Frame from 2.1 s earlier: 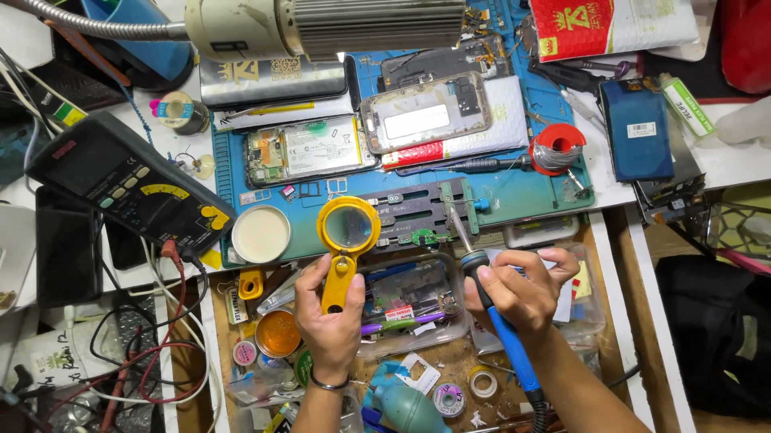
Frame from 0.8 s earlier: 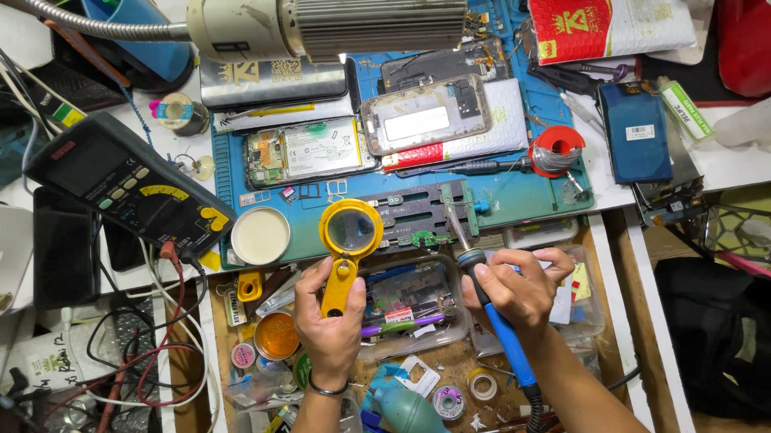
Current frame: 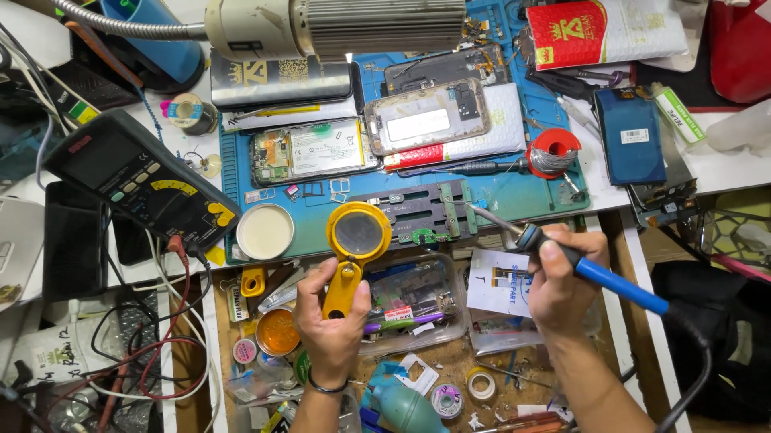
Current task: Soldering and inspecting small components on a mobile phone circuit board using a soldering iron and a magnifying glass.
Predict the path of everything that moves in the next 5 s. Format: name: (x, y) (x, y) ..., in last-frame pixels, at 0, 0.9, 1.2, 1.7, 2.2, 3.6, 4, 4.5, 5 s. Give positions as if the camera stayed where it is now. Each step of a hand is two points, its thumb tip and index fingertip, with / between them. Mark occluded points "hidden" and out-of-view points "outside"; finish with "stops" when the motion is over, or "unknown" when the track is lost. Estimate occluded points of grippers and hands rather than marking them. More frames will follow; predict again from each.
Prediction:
yellow magnifying glass: (355, 244) (425, 268) (430, 264) stops
blue-handled soldering iron: (571, 259) (566, 243) (559, 245) stops
left hand: (362, 286)/(334, 267) (406, 303)/(396, 278) (408, 299)/(399, 273) stops
right hand: (549, 247)/(557, 246) (546, 231)/(553, 232) (539, 235)/(545, 232) (539, 236)/(547, 235) stops

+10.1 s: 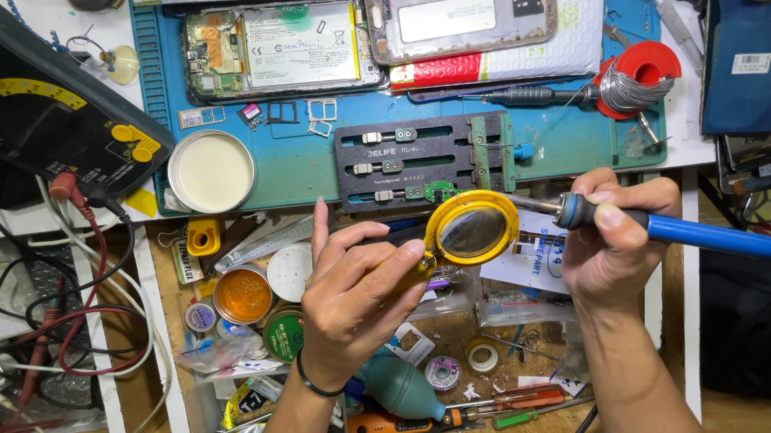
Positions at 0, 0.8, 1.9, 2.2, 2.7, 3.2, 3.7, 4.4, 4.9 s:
right hand: (604, 213)/(613, 209) (606, 212)/(613, 209) (605, 213)/(614, 209) (604, 211)/(612, 210) (604, 213)/(615, 209) (604, 212)/(614, 209) (605, 211)/(614, 208) (606, 210)/(615, 209) (621, 209)/(626, 207)

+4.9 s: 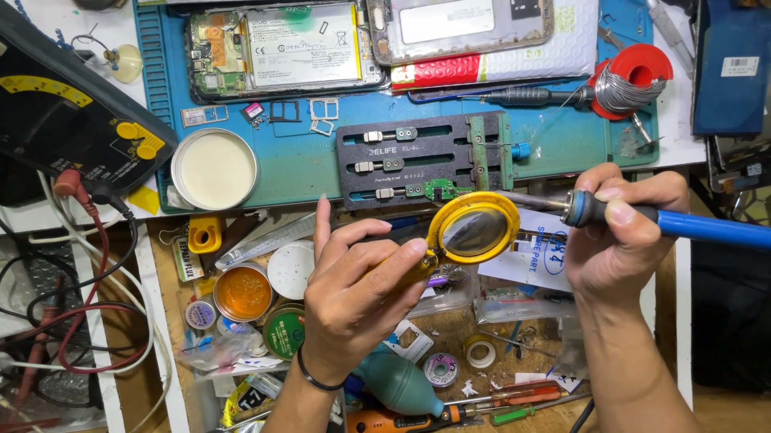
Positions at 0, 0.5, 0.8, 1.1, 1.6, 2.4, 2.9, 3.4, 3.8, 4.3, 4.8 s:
blue-handled soldering iron: (637, 219) (661, 190) (638, 158) (614, 138) (593, 108) (590, 111) (592, 108) (589, 109) (589, 109) (573, 103) (552, 91)
left hand: (421, 275)/(419, 246) (418, 277)/(413, 250) (415, 273)/(410, 246) (413, 270)/(410, 242) (410, 263)/(409, 245) (417, 260)/(419, 245) stops
right hand: (615, 206)/(619, 205) (667, 177)/(668, 178) (640, 144)/(643, 142) (607, 115)/(614, 137) (590, 99)/(593, 96) (576, 108)/(578, 107) (570, 111)/(570, 110) (568, 112)/(563, 111) (567, 114)/(562, 112) (552, 117)/(551, 115) (526, 111)/(528, 107)

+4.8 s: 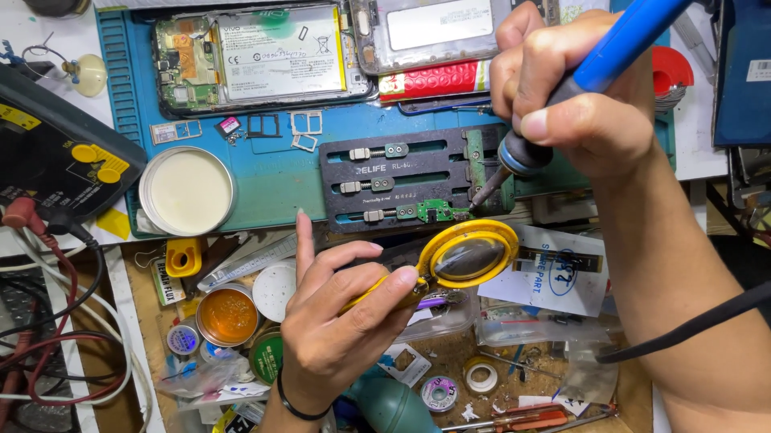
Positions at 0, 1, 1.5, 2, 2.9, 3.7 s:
yellow magnifying glass: (457, 261) (454, 261) (454, 260) (453, 260) (455, 259) (426, 261)
blue-handled soldering iron: (561, 103) (543, 102) (541, 100) (561, 98) (559, 97) outside
left hand: (412, 291)/(410, 273) (411, 291)/(409, 274) (411, 293)/(409, 274) (411, 292)/(409, 274) (411, 290)/(409, 273) (398, 314)/(376, 280)
right hand: (532, 127)/(534, 121) (520, 125)/(527, 119) (519, 124)/(526, 120) (540, 122)/(537, 117) (534, 125)/(536, 122) outside

